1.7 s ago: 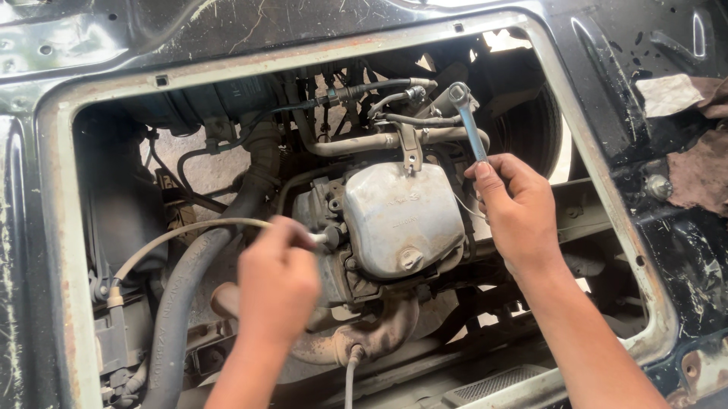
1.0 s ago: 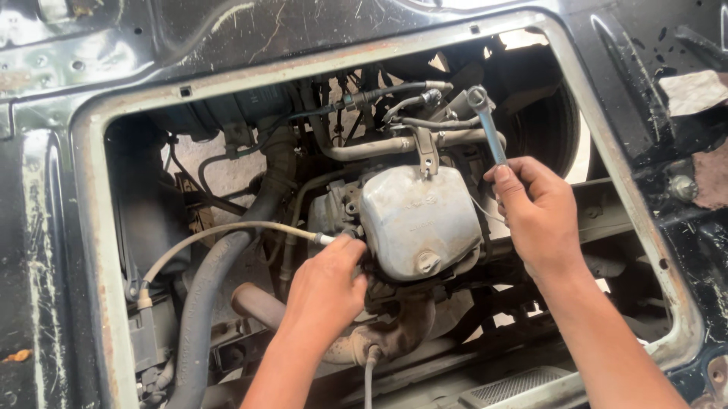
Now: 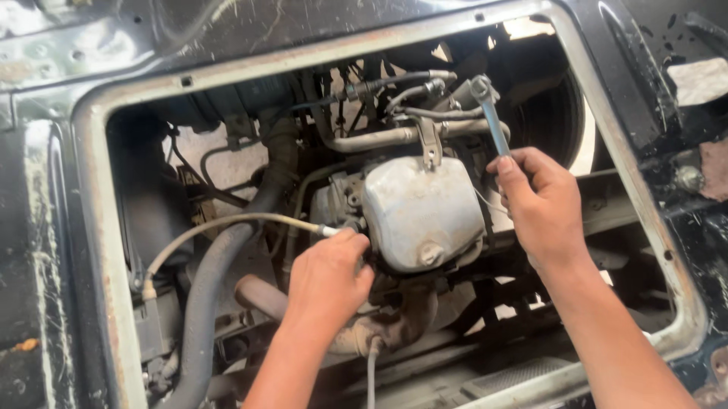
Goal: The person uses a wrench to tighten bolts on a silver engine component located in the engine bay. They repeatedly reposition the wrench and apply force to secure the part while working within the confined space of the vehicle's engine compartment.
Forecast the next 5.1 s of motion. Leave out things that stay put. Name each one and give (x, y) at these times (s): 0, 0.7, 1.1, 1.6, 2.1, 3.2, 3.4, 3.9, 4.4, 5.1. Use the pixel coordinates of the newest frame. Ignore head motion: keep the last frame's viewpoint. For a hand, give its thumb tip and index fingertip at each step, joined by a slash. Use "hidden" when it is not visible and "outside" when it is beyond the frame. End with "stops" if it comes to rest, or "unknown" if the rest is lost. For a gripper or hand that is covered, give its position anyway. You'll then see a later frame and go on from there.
silver ring wrench: (499, 141) (503, 139) (503, 139) (503, 140) (478, 144) (470, 105) (468, 105) (472, 110) (473, 114) (473, 119)
left hand: (367, 267)/(364, 249) (368, 274)/(363, 239) (370, 274)/(360, 246) (371, 269)/(370, 251) (371, 260)/(371, 245) (365, 233)/(366, 206) (366, 239)/(363, 217) (373, 244)/(362, 223) (372, 244)/(367, 225) (374, 247)/(366, 240)
right hand: (500, 161)/(490, 172) (503, 161)/(492, 172) (503, 161)/(492, 172) (503, 161)/(491, 173) (484, 166)/(473, 175) (472, 125)/(469, 130) (473, 126)/(469, 134) (475, 133)/(469, 141) (476, 136)/(468, 147) (476, 141)/(470, 152)

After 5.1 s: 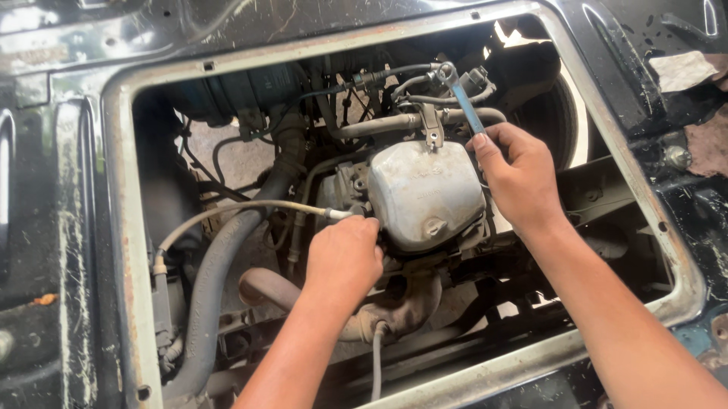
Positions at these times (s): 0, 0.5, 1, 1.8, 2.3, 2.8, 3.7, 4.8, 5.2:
silver ring wrench: (472, 118) (475, 118) (468, 129) (472, 150) (471, 156) (475, 145) (472, 125) (472, 113) (469, 116)
left hand: (377, 246)/(369, 239) (354, 240)/(346, 226) (365, 246)/(353, 237) (381, 271)/(374, 249) (380, 270)/(372, 261) (373, 271)/(369, 237) (372, 251)/(375, 238) (347, 189)/(338, 232) (349, 189)/(337, 232)
right hand: (475, 138)/(470, 150) (475, 138)/(468, 150) (472, 147)/(466, 156) (476, 167)/(470, 173) (475, 173)/(469, 179) (478, 162)/(472, 171) (474, 145)/(470, 154) (472, 134)/(464, 148) (471, 136)/(463, 150)

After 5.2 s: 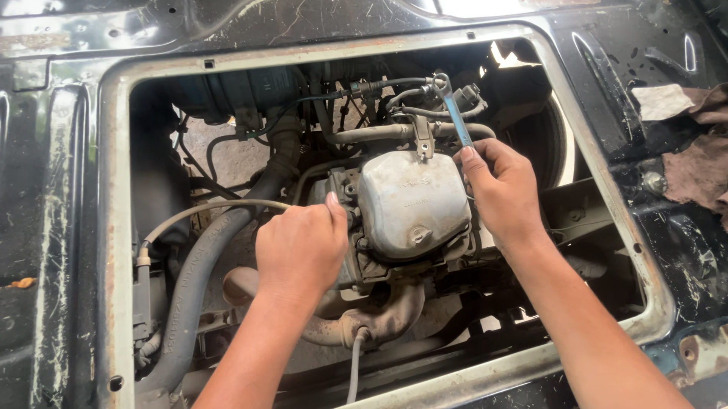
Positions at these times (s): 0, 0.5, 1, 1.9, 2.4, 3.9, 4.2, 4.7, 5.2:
silver ring wrench: (462, 131) (458, 134) (458, 132) (484, 122) (494, 126) (572, 142) (597, 95) (576, 86) (570, 80)
small metal bolt: hidden hidden hidden hidden hidden hidden (278, 172) (360, 197) hidden
left hand: (340, 194)/(326, 236) (362, 274)/(344, 256) (361, 254)/(349, 254) (223, 270)/(213, 211) (289, 149)/(287, 152) (277, 199)/(268, 157) (278, 178)/(269, 159) (351, 210)/(351, 170) (410, 244)/(439, 223)
right hand: (462, 150)/(454, 163) (460, 153)/(453, 166) (460, 151)/(450, 167) (482, 144)/(472, 153) (493, 145)/(482, 155) (573, 131)/(558, 134) (609, 107)/(604, 104) (582, 89)/(577, 97) (573, 84)/(568, 92)

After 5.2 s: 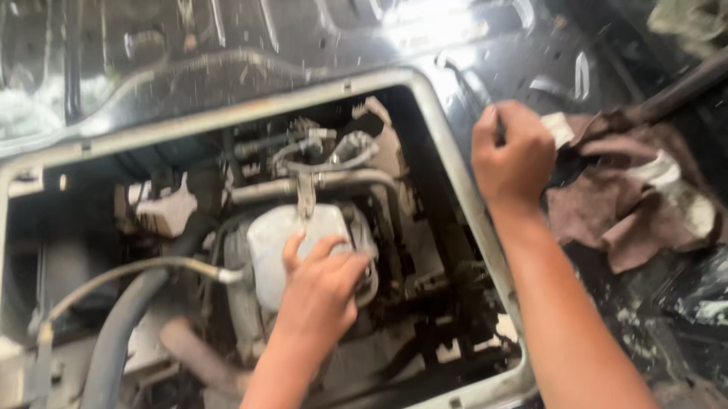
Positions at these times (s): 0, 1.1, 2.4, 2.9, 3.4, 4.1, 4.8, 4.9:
silver ring wrench: (487, 105) (493, 98) (450, 175) (448, 282) (443, 278) (443, 246) (399, 203) (400, 206)
small metal bolt: hidden hidden (375, 255) (386, 253) (393, 254) stops
left hand: (342, 282)/(367, 261) (354, 277)/(371, 248) (380, 273)/(381, 248) (390, 269)/(387, 252) (395, 269)/(390, 252) (391, 265)/(393, 244) (386, 261)/(391, 237) (388, 263)/(393, 237)
right hand: (489, 109)/(489, 116) (497, 102)/(496, 111) (443, 155)/(464, 166) (450, 284)/(460, 287) (449, 278)/(461, 288) (419, 261)/(446, 264) (395, 224)/(381, 221) (399, 228)/(388, 224)

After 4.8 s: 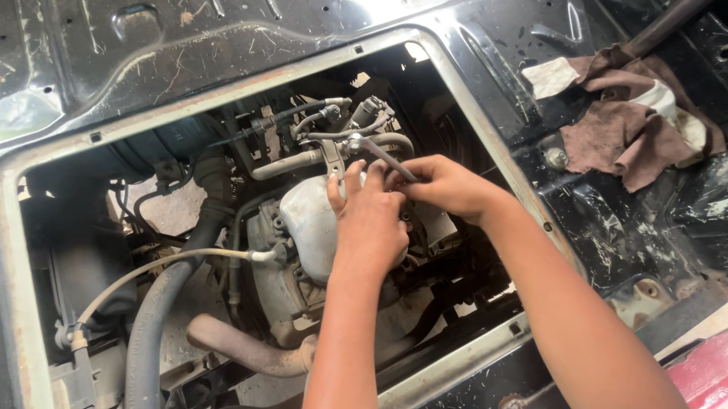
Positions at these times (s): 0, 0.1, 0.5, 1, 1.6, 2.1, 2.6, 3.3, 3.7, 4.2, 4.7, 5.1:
silver ring wrench: (404, 172) (405, 174) (395, 172) (394, 142) (389, 130) (398, 135) (386, 129) (418, 144) (436, 133) (444, 159) (462, 225) (460, 197)
small metal bolt: (406, 225) (407, 226) (402, 216) (403, 214) (399, 208) hidden hidden hidden hidden (405, 215) stops
left hand: (400, 228)/(402, 206) (403, 230)/(404, 204) (403, 226)/(400, 197) (400, 225)/(400, 213) (399, 223)/(399, 203) (405, 227)/(406, 209) (406, 230)/(407, 216) (418, 230)/(411, 216) (413, 230)/(408, 216) (409, 227)/(403, 210) (401, 230)/(401, 214) (410, 233)/(404, 214)
right hand: (402, 193)/(387, 192) (407, 196)/(395, 194) (400, 192)/(382, 183) (388, 151)/(392, 145) (380, 130)/(399, 120) (390, 141)/(397, 127) (371, 140)/(370, 138) (393, 142)/(394, 153) (422, 129)/(422, 135) (464, 159)/(452, 143) (468, 229)/(461, 216) (471, 195)/(461, 192)

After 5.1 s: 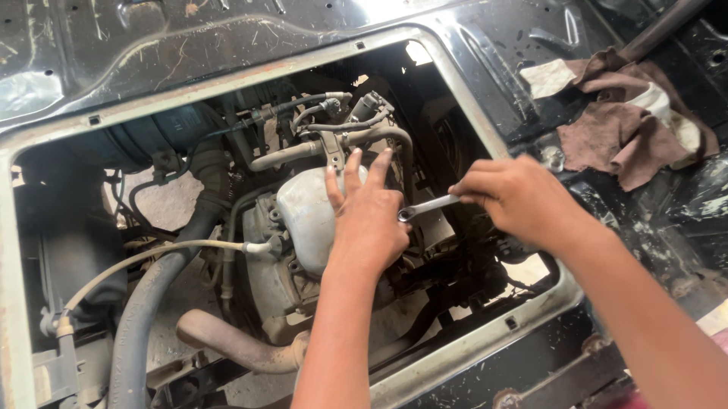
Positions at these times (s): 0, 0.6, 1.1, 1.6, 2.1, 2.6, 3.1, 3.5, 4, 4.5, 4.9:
silver ring wrench: (457, 198) (457, 212) (458, 210) (461, 184) (453, 185) (450, 190) (460, 175) (483, 141) (486, 136) (485, 138) (479, 143)
small metal bolt: (404, 215) (405, 217) (391, 221) hidden hidden hidden hidden hidden (382, 229) (381, 231) (377, 216)
left hand: (407, 233)/(401, 215) (406, 232)/(405, 220) (392, 237)/(392, 218) (429, 199)/(424, 198) (425, 206)/(418, 197) (396, 215)/(398, 205) (391, 203)/(396, 184) (391, 204)/(384, 197) (385, 216)/(380, 208) (384, 222)/(379, 210) (387, 229)/(379, 209)
right hand: (468, 196)/(459, 193) (464, 218)/(458, 218) (460, 215)/(444, 209) (451, 193)/(439, 188) (439, 196)/(435, 190) (446, 195)/(434, 191) (451, 183)/(438, 176) (482, 141)/(471, 131) (483, 135)/(477, 126) (479, 138)/(474, 128) (468, 146)/(462, 134)

